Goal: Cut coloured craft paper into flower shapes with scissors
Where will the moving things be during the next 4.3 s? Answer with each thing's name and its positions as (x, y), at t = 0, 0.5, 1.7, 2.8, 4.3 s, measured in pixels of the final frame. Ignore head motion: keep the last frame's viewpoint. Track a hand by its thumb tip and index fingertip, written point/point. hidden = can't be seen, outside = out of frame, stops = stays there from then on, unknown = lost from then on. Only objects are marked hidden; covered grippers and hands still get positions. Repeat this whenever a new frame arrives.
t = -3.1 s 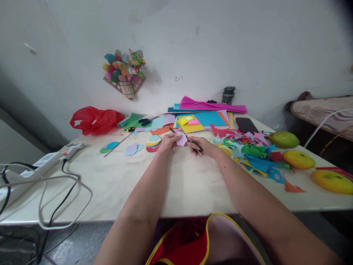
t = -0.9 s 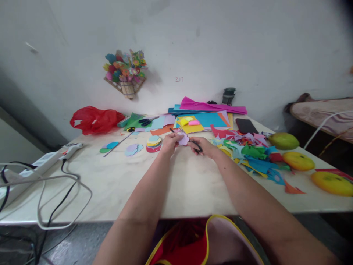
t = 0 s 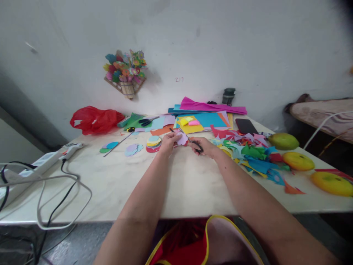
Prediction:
left hand: (183, 135)/(179, 138) (184, 138)/(182, 140) (185, 142)/(182, 142) stops

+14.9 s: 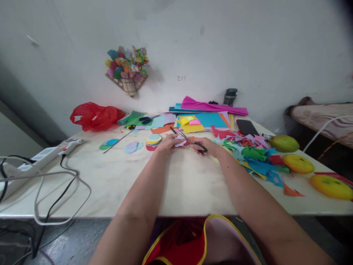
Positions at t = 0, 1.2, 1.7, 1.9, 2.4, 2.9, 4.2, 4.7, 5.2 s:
black-handled scissors: (193, 143) (192, 141) (192, 142) (192, 141) (192, 142) (195, 138) (196, 135) (197, 133) (194, 136)
right hand: (189, 146)/(194, 149) (187, 145)/(191, 148) (186, 144)/(189, 147) (187, 144)/(189, 147) (186, 144)/(190, 146) (188, 144)/(192, 142) (190, 142)/(192, 136) (190, 140)/(193, 135) (187, 144)/(190, 138)

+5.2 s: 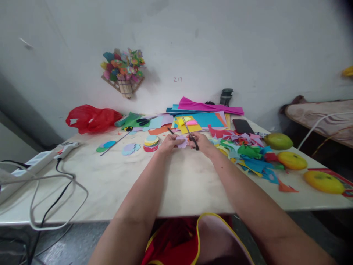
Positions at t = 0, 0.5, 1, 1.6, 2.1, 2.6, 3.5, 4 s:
black-handled scissors: (191, 136) (190, 137) (189, 137) (195, 133) (198, 132) (195, 133) (190, 136) (193, 134)
left hand: (186, 141)/(182, 142) (183, 137)/(180, 140) (181, 134)/(180, 137) (183, 139)/(184, 132) (185, 138)/(184, 129) (185, 139)/(182, 130) (183, 140)/(181, 141) (177, 135)/(174, 135)
right hand: (185, 144)/(187, 138) (184, 143)/(187, 141) (183, 142)/(187, 143) (189, 134)/(191, 136) (192, 136)/(193, 133) unknown

